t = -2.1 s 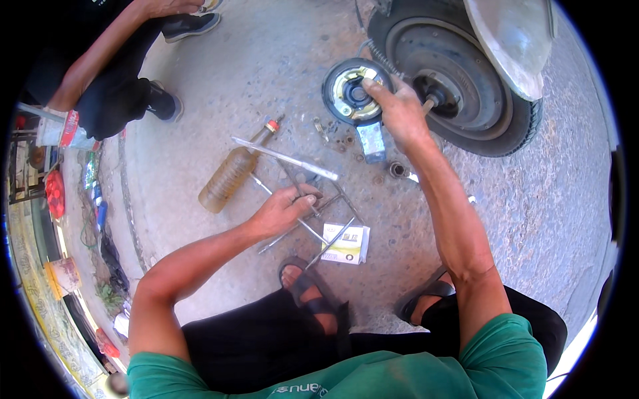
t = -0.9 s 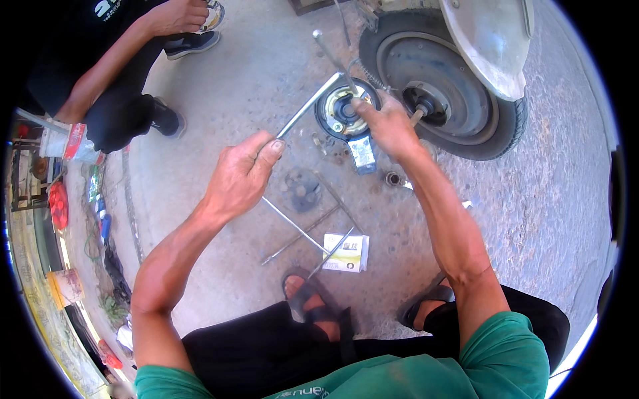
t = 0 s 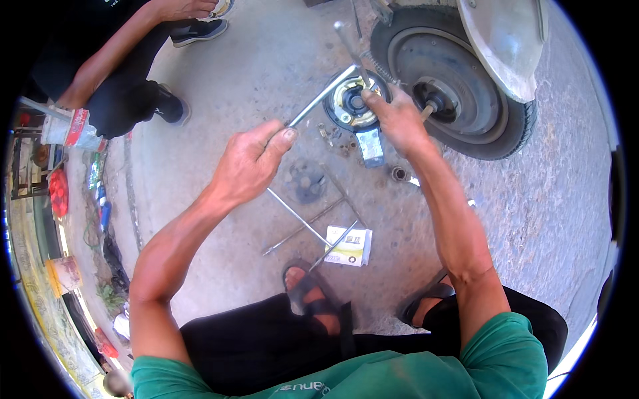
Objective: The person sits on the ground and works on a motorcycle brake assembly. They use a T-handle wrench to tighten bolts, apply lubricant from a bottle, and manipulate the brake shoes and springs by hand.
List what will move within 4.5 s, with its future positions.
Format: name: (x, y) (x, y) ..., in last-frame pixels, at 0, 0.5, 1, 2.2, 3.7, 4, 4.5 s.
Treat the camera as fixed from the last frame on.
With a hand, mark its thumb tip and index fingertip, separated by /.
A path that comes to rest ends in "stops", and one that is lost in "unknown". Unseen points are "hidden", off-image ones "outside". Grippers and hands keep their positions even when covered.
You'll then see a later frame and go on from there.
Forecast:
drum brake backing plate assembly: (356, 102) (360, 96) (356, 97) (333, 104) (359, 104) (356, 99) (391, 98)
chrome T-handle socket wrench: (315, 104) (271, 192) (304, 227) stops
left hand: (290, 130)/(280, 146) (275, 179)/(275, 196) (316, 178)/(308, 166) (342, 128)/(327, 116) (328, 85)/(324, 80) (319, 72)/(320, 65) (344, 90)/(345, 79)
right hand: (365, 92)/(370, 88) (370, 99)/(383, 83) (363, 97)/(375, 86) (324, 109)/(340, 117) (371, 85)/(360, 85) (372, 83)/(361, 83) (395, 77)/(387, 83)

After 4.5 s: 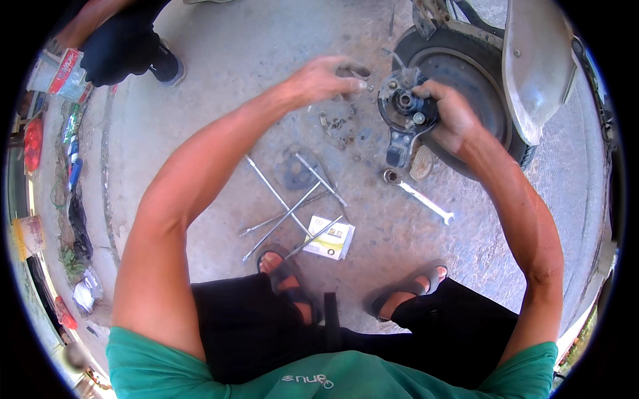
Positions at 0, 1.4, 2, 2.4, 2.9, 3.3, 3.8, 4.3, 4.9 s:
small metal brake lever arm: (324, 124) (324, 124) (319, 121) (316, 120) (325, 98) (337, 72) (378, 87) (380, 86) (384, 81)
left hand: (362, 85)/(363, 74) (328, 131)/(314, 119) (314, 128)/(310, 121) (304, 118)/(300, 116) (310, 127)/(307, 122) (325, 80)/(326, 75) (372, 88)/(364, 84) (376, 88)/(361, 88) (377, 82)/(360, 72)
right hand: (416, 86)/(407, 90) (410, 94)/(404, 93) (410, 93)/(404, 93) (409, 92)/(402, 93) (410, 93)/(401, 93) (408, 91)/(398, 94) (410, 91)/(399, 90) (402, 91)/(393, 92) (400, 87)/(393, 79)

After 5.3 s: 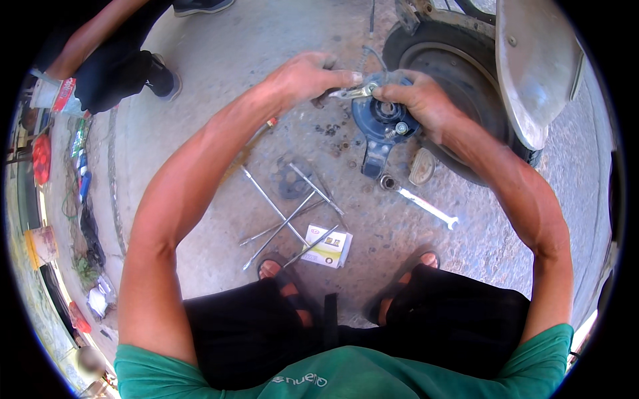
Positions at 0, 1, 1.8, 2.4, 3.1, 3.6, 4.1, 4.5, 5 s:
small metal nut: hidden hidden hidden hidden hidden hidden hidden (293, 75) (343, 79)
left hand: (362, 85)/(343, 78) (340, 71)/(332, 75) (361, 90)/(339, 98) (356, 90)/(336, 95) (322, 85)/(316, 86) (343, 121)/(341, 116) (331, 114)/(329, 107) (289, 72)/(296, 71) (342, 80)/(343, 70)
right hand: (376, 93)/(383, 82) (379, 91)/(380, 84) (387, 84)/(379, 88) (380, 86)/(378, 89) (387, 85)/(383, 90) (387, 87)/(382, 92) (383, 88)/(380, 93) stops

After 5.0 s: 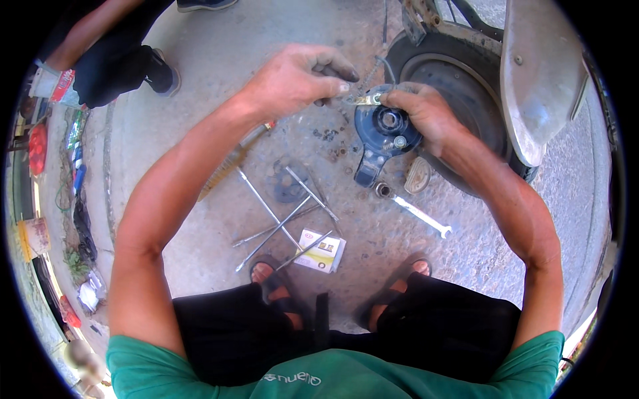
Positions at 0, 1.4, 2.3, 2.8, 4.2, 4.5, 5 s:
small metal nut: (346, 86) (379, 96) hidden hidden hidden hidden hidden
left hand: (346, 88)/(347, 77) (366, 100)/(365, 88) stops
right hand: (383, 97)/(382, 103) (383, 97)/(379, 101) (386, 87)/(378, 97) stops

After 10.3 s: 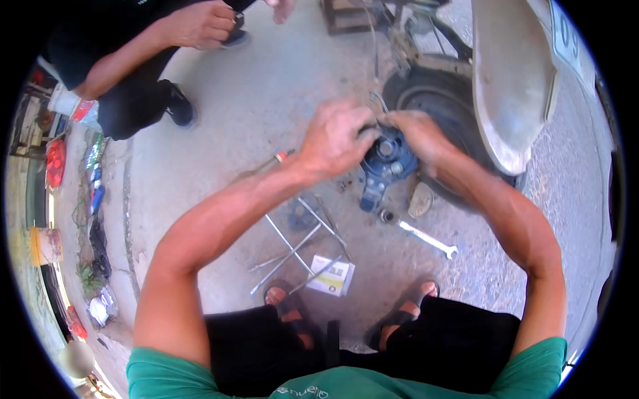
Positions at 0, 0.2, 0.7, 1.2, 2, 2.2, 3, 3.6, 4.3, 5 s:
drum brake backing plate assembly: (387, 153) (391, 160) (390, 158) (389, 155) (394, 150) (391, 151) (393, 151) (399, 145) (398, 145) (394, 149)
chrome T-handle socket wrench: (291, 253) (291, 253) (291, 253) (291, 253) (291, 253) (291, 253) (291, 253) (291, 253) (292, 253) (273, 194)
small metal brake lever arm: hidden hidden (364, 135) (367, 134) (371, 132) (365, 131) (369, 130) (374, 121) (372, 123) (369, 128)
small metal nut: hidden hidden hidden (378, 129) (383, 126) (379, 128) (382, 126) (388, 119) (386, 120) (383, 125)
left hand: (372, 137)/(370, 124) (375, 144)/(376, 129) (363, 150)/(361, 127) (357, 153)/(359, 125) (349, 142)/(356, 120) (340, 138)/(347, 121) (308, 173)/(305, 167) (303, 240)/(297, 232) (308, 241)/(302, 237) (278, 172)/(277, 174)
right hand: (385, 116)/(379, 130) (387, 123)/(378, 133) (388, 121)/(380, 130) (393, 124)/(379, 128) (395, 137)/(383, 132) (393, 135)/(384, 134) (399, 131)/(391, 132) (406, 122)/(398, 125) (406, 123)/(397, 127) (399, 129)/(392, 132)

